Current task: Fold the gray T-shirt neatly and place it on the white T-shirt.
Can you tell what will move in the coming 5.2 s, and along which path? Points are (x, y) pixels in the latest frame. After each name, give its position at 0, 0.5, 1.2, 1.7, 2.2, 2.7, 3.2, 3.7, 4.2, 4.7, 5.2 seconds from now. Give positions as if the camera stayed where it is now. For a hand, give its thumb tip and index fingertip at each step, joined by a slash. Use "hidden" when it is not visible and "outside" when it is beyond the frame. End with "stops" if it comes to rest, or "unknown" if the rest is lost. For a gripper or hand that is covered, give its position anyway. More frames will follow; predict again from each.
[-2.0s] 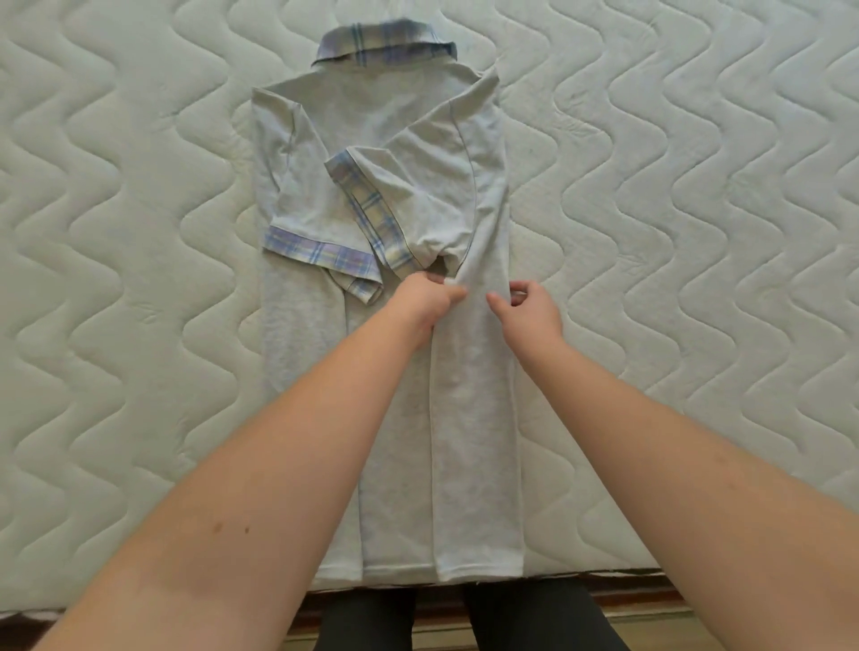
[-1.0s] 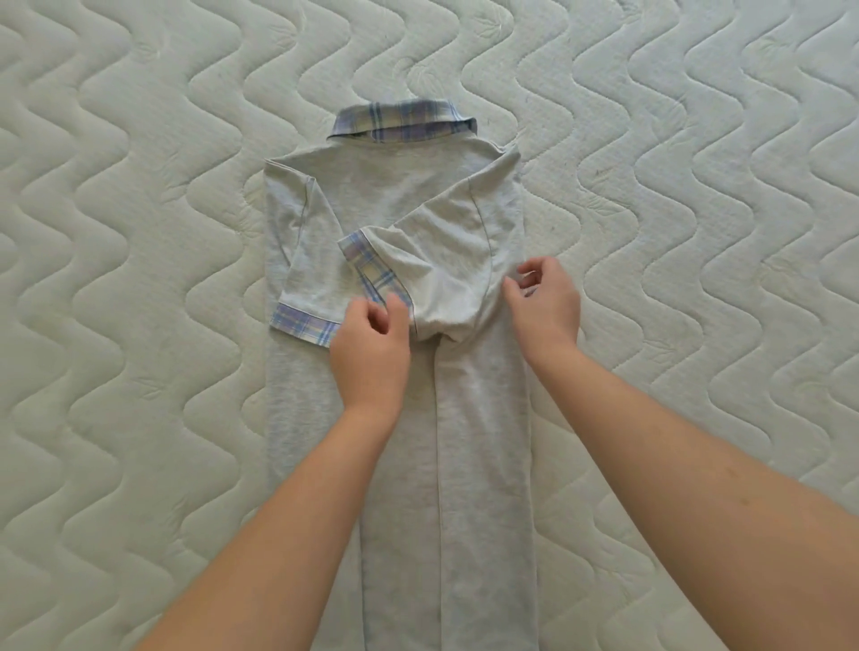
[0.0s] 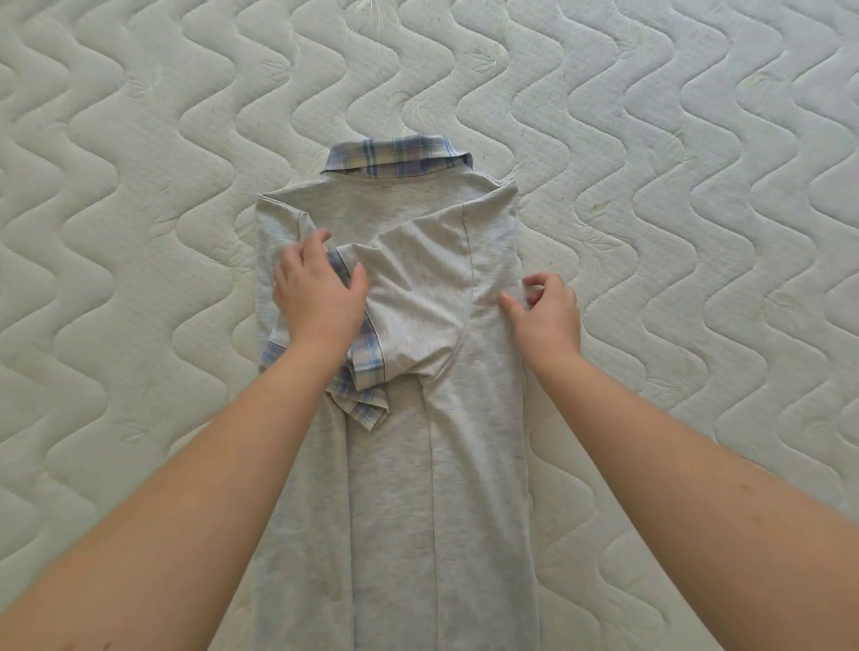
gray T-shirt with plaid collar: (393, 409) (398, 397) (401, 398) (397, 391) (413, 393) (398, 390) (391, 400) (395, 402) (393, 398) (395, 391) (395, 385)
left hand: (355, 267)/(325, 237) (507, 200)/(497, 196) (501, 211)/(495, 212) (504, 216)/(487, 215) (526, 209)/(517, 210) (486, 189)/(476, 175) (384, 249)/(369, 242) (483, 329)/(475, 300) (421, 329)/(420, 321) (465, 334)/(457, 285) (463, 340)/(469, 301)
right hand: (502, 292)/(524, 280) (491, 249)/(509, 258) (506, 250)/(513, 261) (493, 260)/(513, 272) (521, 247)/(517, 263) (524, 245)/(523, 264) (495, 256)/(486, 220) (488, 228)/(481, 221) (481, 257)/(474, 268) (482, 204)/(480, 211) (466, 208)/(470, 205)

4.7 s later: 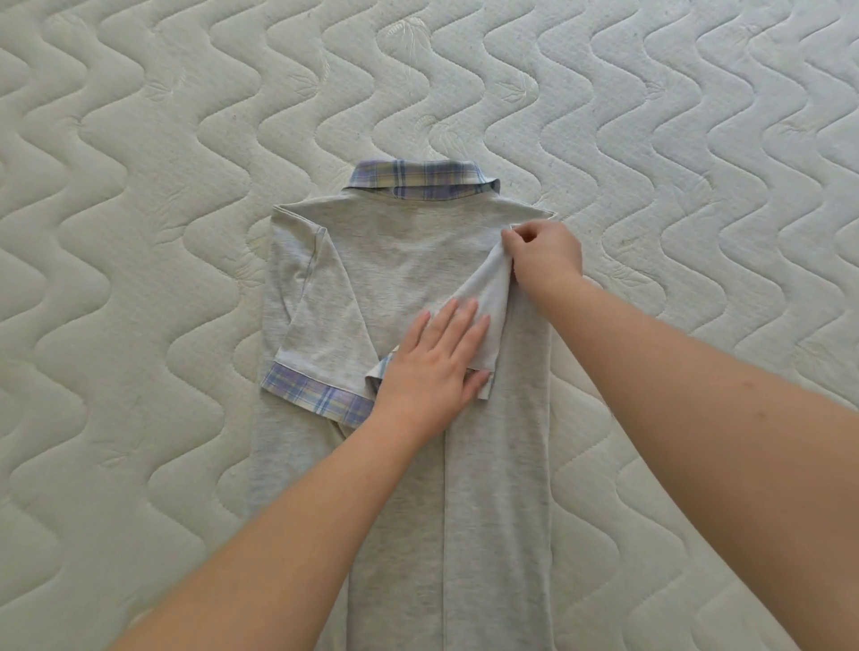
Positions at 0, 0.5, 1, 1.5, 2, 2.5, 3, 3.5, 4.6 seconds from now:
gray T-shirt with plaid collar: (407, 423) (408, 416) (407, 411) (408, 409) (408, 413) (407, 412) (404, 422) (402, 445) (408, 452)
left hand: (486, 365)/(479, 313) (484, 371)/(490, 329) (477, 373)/(489, 328) (476, 374)/(489, 328) (477, 375)/(490, 329) (476, 375)/(489, 329) (484, 379)/(491, 331) (460, 492)/(433, 485) outside
right hand: (509, 230)/(505, 238) (495, 233)/(498, 231) (480, 266)/(492, 221) (527, 222)/(583, 184) (525, 227)/(536, 228) (550, 219)/(553, 223) (541, 282)/(556, 300) (532, 410)/(548, 423) (519, 617)/(530, 612)

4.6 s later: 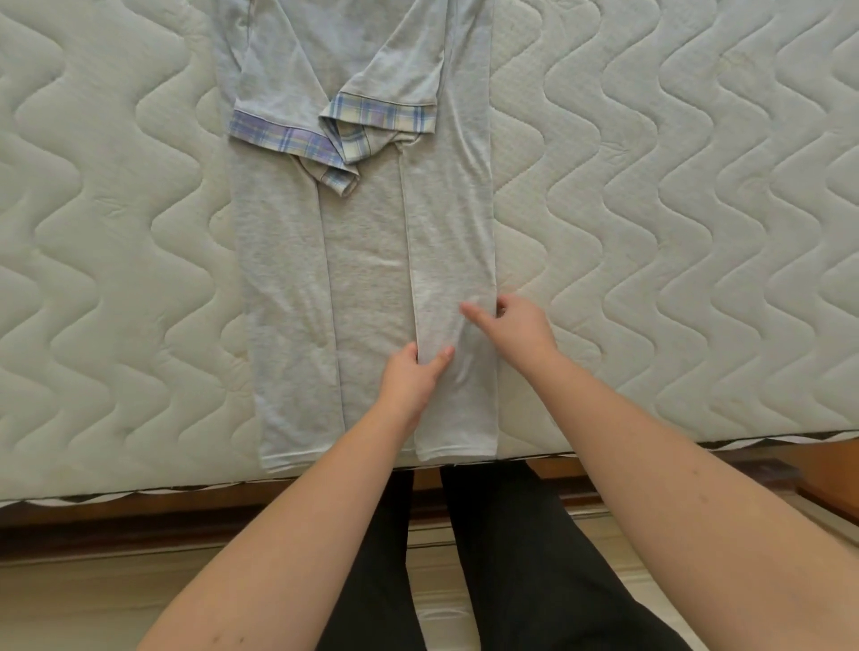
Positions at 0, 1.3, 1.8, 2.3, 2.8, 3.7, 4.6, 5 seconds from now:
gray T-shirt with plaid collar: (365, 181) (358, 193) (332, 193) (309, 231) (263, 374) (226, 336) (357, 229) (360, 233)
left hand: (450, 346)/(443, 344) (284, 420)/(256, 418) (253, 466)/(230, 441) (209, 489)/(210, 474) (102, 638)/(132, 601) (4, 416)/(131, 391) (228, 84)/(272, 93) (290, 118)/(285, 103)
right hand: (466, 304)/(479, 313) (483, 430)/(502, 420) (503, 466)/(481, 442) (520, 466)/(522, 459) (549, 592)/(527, 546) (520, 398)/(417, 385) (452, 89)/(433, 97) (422, 113)/(425, 98)

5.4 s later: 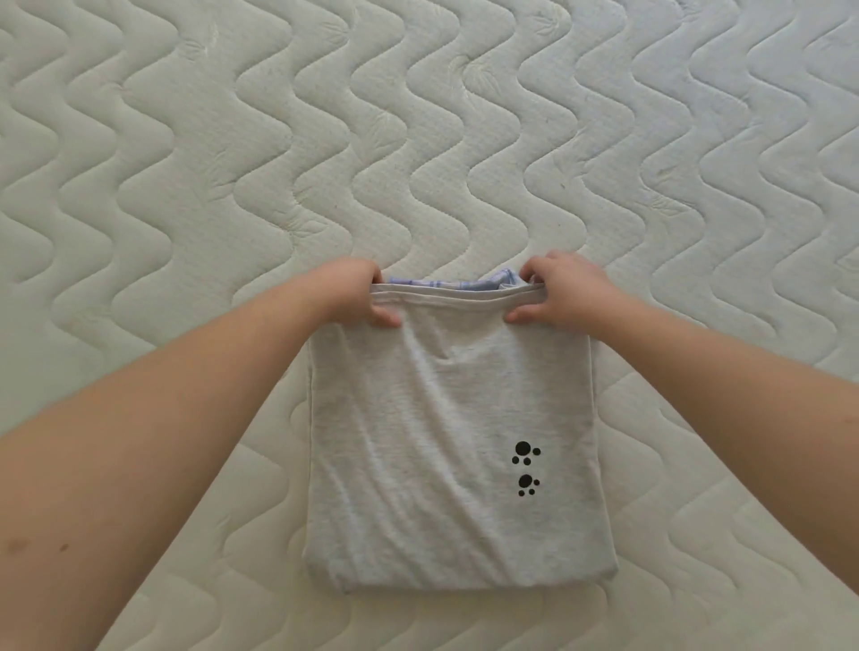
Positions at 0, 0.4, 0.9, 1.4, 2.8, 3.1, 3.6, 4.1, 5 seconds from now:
gray T-shirt with plaid collar: (456, 434) (457, 442) (510, 323) (462, 336) (462, 343) (462, 341) (460, 338) (461, 340) (464, 344)
left hand: (399, 321)/(379, 293) (391, 329)/(378, 297) (255, 244)/(297, 147) (342, 467)/(370, 425) (456, 351)/(445, 298) (446, 339)/(450, 315) (455, 313)/(438, 315) (420, 414)/(413, 398) (423, 471)/(374, 447)
right hand: (503, 316)/(520, 282) (518, 321)/(538, 300) (822, 218)/outside (573, 471)/(560, 441) (526, 360)/(525, 376) (507, 340)/(495, 349) (510, 368)/(526, 332) (513, 392)/(523, 387) (529, 468)/(569, 449)

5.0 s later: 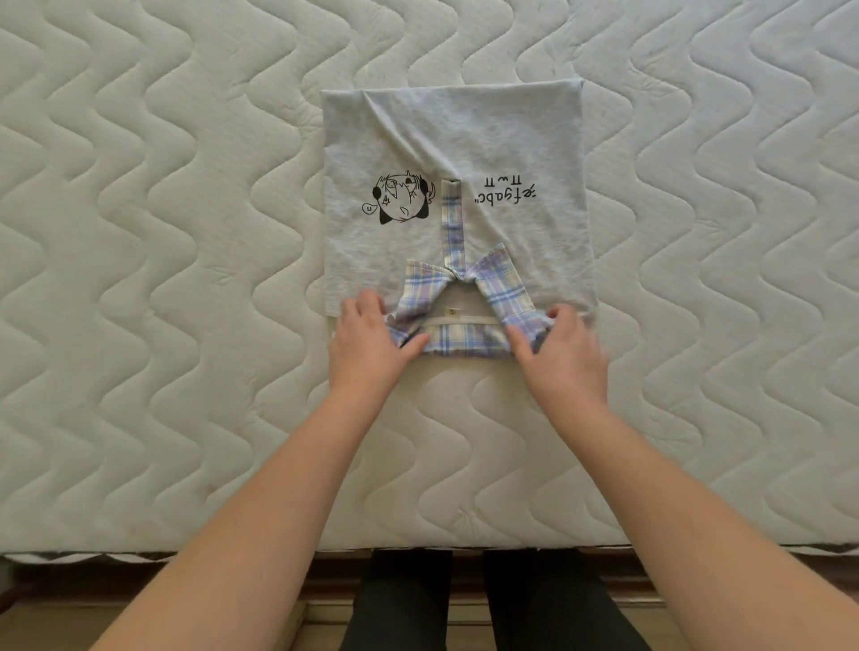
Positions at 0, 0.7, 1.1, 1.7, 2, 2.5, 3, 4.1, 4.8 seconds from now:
gray T-shirt with plaid collar: (456, 215) (453, 219) (453, 218) (451, 217) (454, 218) (457, 220) (457, 221) (497, 267) (589, 317)
left hand: (421, 332)/(378, 311) (405, 332)/(377, 327) (401, 328)/(385, 320) (430, 307)/(428, 280) (515, 330)/(531, 292) (513, 319)/(526, 290) (406, 276)/(394, 242) (480, 378)/(477, 381) (655, 419)/(649, 444)
right hand: (514, 326)/(553, 314) (489, 331)/(500, 312) (419, 272)/(431, 251) (521, 240)/(526, 236) (585, 288)/(596, 276) (524, 339)/(535, 350) (582, 309)/(607, 309) (629, 311)/(628, 315) (737, 325)/(763, 312)

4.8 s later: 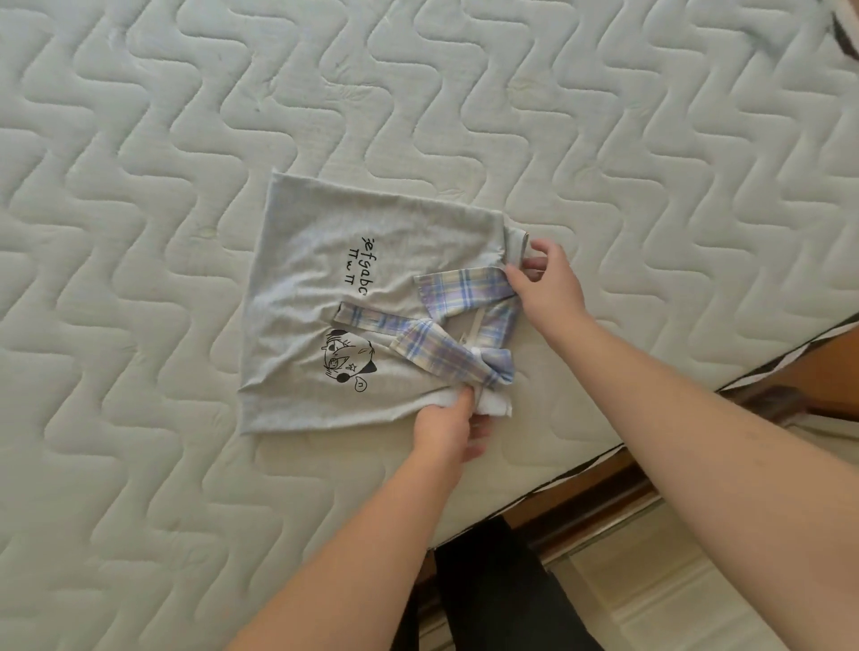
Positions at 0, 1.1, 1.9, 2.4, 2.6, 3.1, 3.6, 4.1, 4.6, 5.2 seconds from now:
gray T-shirt with plaid collar: (383, 315) (391, 325) (415, 324) (389, 454) hidden hidden hidden hidden hidden hidden
left hand: (473, 381)/(480, 405) (470, 245)/(463, 221) (431, 239)/(421, 254) (63, 283)/(162, 306) unknown
right hand: (505, 269)/(527, 248) (435, 388)/(438, 387) (497, 358)/(481, 346) (758, 482)/(643, 393) unknown

